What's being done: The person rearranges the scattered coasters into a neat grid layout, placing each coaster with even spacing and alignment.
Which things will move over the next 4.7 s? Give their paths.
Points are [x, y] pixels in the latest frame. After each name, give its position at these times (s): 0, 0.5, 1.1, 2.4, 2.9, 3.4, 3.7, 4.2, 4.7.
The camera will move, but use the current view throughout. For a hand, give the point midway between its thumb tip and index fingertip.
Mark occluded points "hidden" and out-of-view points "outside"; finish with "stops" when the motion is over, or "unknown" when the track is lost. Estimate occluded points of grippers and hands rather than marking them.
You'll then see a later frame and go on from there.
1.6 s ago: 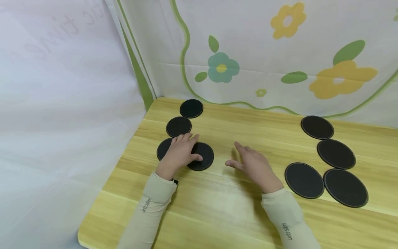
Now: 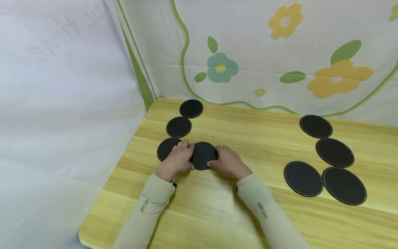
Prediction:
round black coaster: [203, 156] [202, 153] [207, 148] [213, 133] [214, 127] [213, 128] [213, 130] stops
left hand: [193, 156] [195, 154] [197, 141] [202, 128] [204, 123] [205, 125] stops
right hand: [211, 156] [212, 150] [219, 145] [224, 132] [225, 127] [223, 127] [223, 128] [225, 131] [226, 131]

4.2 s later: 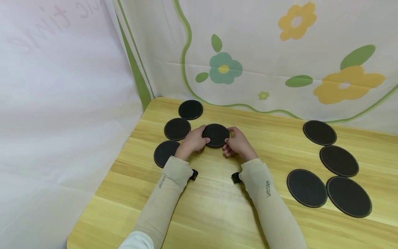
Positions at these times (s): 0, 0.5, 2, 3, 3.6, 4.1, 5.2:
round black coaster: [167, 154] [167, 154] [169, 155] [175, 151] [193, 133] [197, 131] [217, 130]
left hand: [208, 131] [207, 130] [153, 147] [164, 151] [182, 129] [186, 126] [206, 125]
right hand: [226, 134] [227, 134] [181, 158] [185, 151] [203, 134] [209, 130] [227, 129]

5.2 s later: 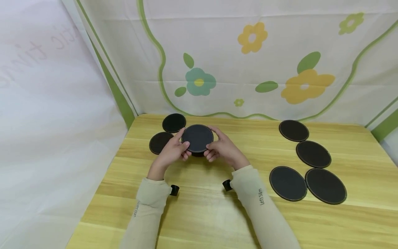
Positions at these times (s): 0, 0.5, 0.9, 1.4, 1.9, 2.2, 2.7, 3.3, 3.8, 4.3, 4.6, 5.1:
round black coaster: [197, 138] [208, 136] [217, 136] [225, 141] [227, 143] stops
left hand: [186, 135] [197, 133] [207, 132] [216, 138] [218, 142] [218, 143] [218, 142] [218, 142] [215, 139] [155, 135] [149, 142] [149, 142]
right hand: [206, 136] [217, 134] [227, 133] [237, 138] [238, 142] [238, 142] [238, 143] [238, 143] [239, 140] [236, 139] [234, 139] [233, 139]

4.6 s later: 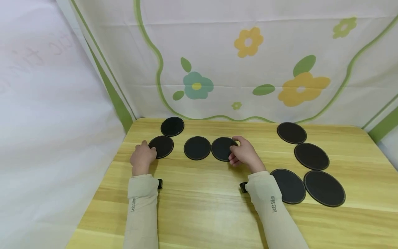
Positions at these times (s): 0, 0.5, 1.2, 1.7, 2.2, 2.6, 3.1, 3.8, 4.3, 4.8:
round black coaster: [161, 147] [160, 146] [161, 150] [163, 157] [162, 160] [160, 159] [161, 156] [174, 147] [184, 140] [196, 135]
left hand: [147, 145] [147, 145] [150, 147] [154, 152] [154, 155] [153, 150] [152, 146] [163, 139] [173, 133] [185, 130]
right hand: [232, 142] [231, 142] [209, 150] [178, 171] [173, 172] [171, 174] [172, 168] [186, 149] [197, 139] [210, 132]

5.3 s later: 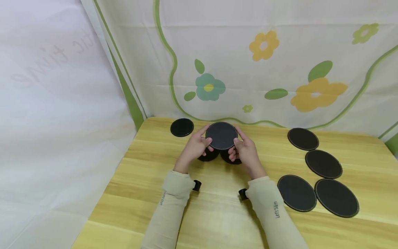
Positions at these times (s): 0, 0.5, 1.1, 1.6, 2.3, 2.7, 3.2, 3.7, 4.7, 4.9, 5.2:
round black coaster: [221, 136] [246, 138] [263, 146] [264, 150] [263, 152] stops
left hand: [211, 131] [236, 134] [253, 140] [256, 145] [254, 146] [254, 147] [254, 146] [255, 146] [234, 130] [205, 120] [187, 124]
right hand: [236, 132] [261, 134] [278, 142] [279, 147] [279, 150] [278, 152] [277, 154] [278, 153] [278, 149] [277, 146] [272, 145]

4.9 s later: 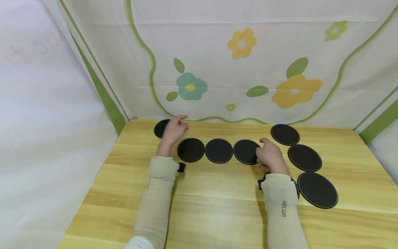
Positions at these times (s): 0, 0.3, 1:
round black coaster: [166, 129] [166, 129] [151, 147]
left hand: [188, 120] [171, 125] [153, 147]
right hand: [260, 144] [255, 142] [235, 143]

